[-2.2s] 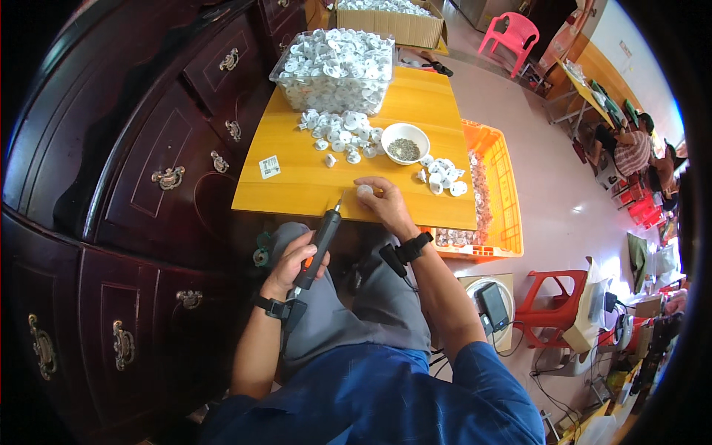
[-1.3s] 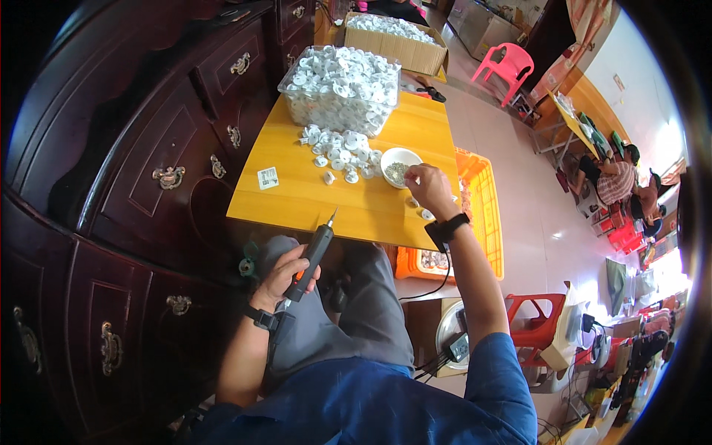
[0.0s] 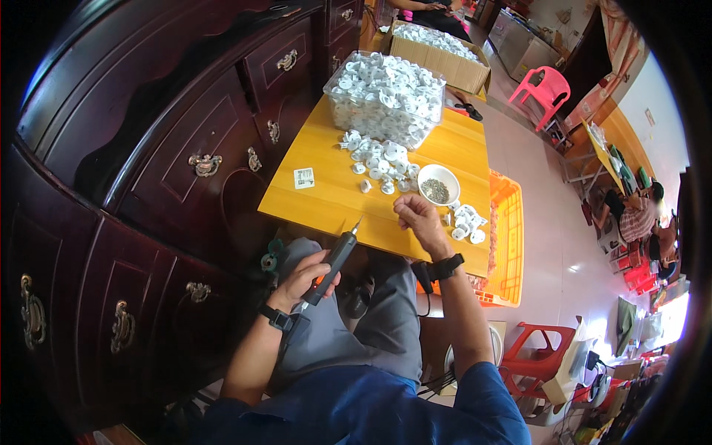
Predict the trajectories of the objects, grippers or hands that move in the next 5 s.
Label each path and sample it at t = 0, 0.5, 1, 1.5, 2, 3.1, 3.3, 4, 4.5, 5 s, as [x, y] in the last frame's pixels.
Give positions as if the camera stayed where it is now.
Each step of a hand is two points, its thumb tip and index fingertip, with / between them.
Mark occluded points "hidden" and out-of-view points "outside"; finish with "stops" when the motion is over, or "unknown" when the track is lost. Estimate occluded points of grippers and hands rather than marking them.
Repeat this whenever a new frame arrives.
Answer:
small white plastic part: [365, 186] [365, 186] [365, 186] [365, 186] [365, 186] [378, 205] [372, 211] stops
right hand: [398, 204]/[396, 207] [374, 209]/[371, 213] [371, 213]/[371, 213] [368, 215]/[368, 212] [363, 214]/[361, 204] [374, 205]/[376, 200] [371, 209]/[372, 201] [367, 214]/[368, 207] stops

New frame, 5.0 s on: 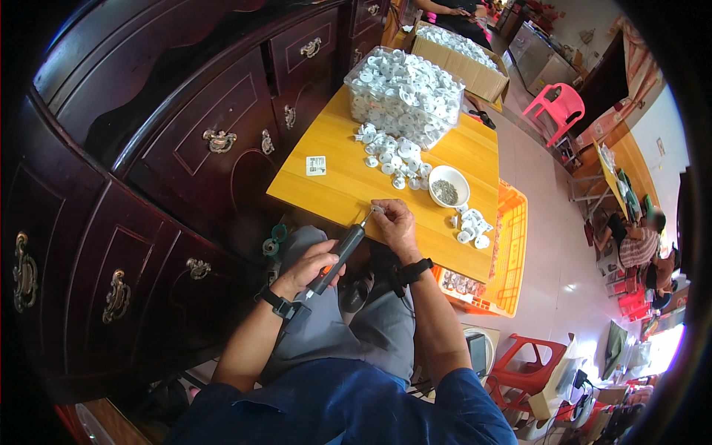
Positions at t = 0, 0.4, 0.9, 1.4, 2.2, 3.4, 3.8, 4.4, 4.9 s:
small white plastic part: [377, 209] [377, 211] [377, 211] [377, 212] [376, 211] [463, 208] hidden hidden hidden
right hand: [375, 212]/[375, 203] [375, 214]/[374, 205] [374, 215]/[374, 206] [374, 216]/[373, 206] [371, 214]/[373, 204] [461, 210]/[464, 202] [439, 191]/[440, 190] [433, 188]/[436, 188] [440, 182]/[440, 182]

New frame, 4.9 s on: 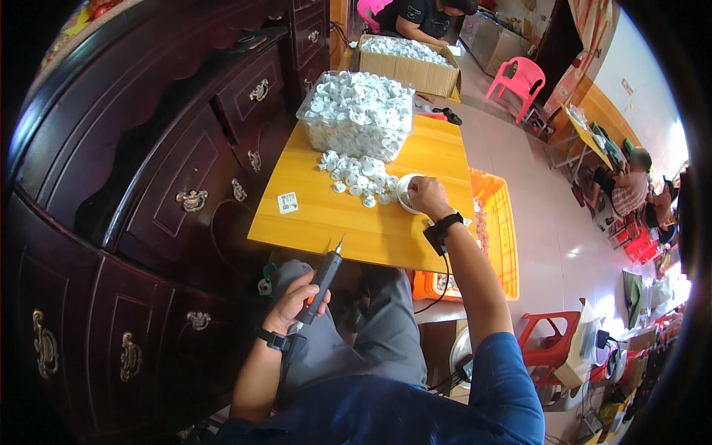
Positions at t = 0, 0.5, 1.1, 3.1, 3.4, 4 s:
small white plastic part: [369, 200] [369, 200] [369, 200] [373, 198] [373, 219] [360, 231]
right hand: [411, 190]/[411, 190] [414, 190]/[411, 186] [361, 232]/[359, 228] [372, 207]/[374, 201] [369, 217]/[373, 215] [358, 227]/[360, 227]

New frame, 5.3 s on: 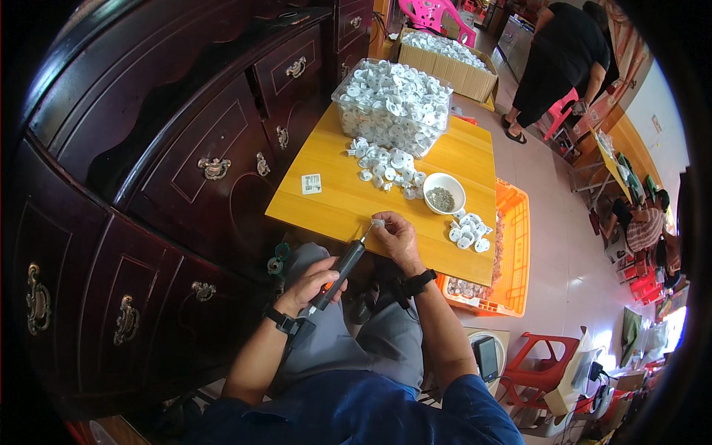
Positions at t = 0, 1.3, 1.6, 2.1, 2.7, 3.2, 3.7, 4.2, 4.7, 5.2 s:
small white plastic part: [378, 224] [377, 225] [377, 226] [377, 228] [388, 224] [466, 234] hidden hidden hidden hidden
bunch of white plastic parts: [469, 231] [469, 231] [469, 231] [469, 231] [469, 231] [469, 231] [467, 230] [472, 228] [507, 223] hidden
right hand: [375, 224]/[374, 219] [373, 228]/[373, 223] [373, 230]/[372, 224] [373, 231]/[372, 224] [389, 224]/[385, 222] [460, 233]/[462, 226] [465, 223]/[472, 214] [443, 220]/[460, 206] [501, 221]/[509, 212] [455, 195]/[461, 196]

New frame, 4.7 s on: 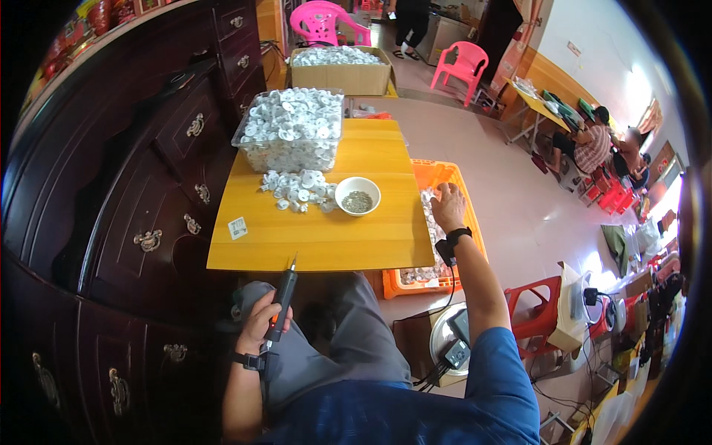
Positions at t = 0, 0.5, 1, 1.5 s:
white bowl of screws: [357, 197] [360, 197] [383, 188] [386, 188]
right hand: [433, 199]/[438, 188] [377, 192]/[385, 191] [401, 184]/[405, 185] [381, 192]/[384, 189]

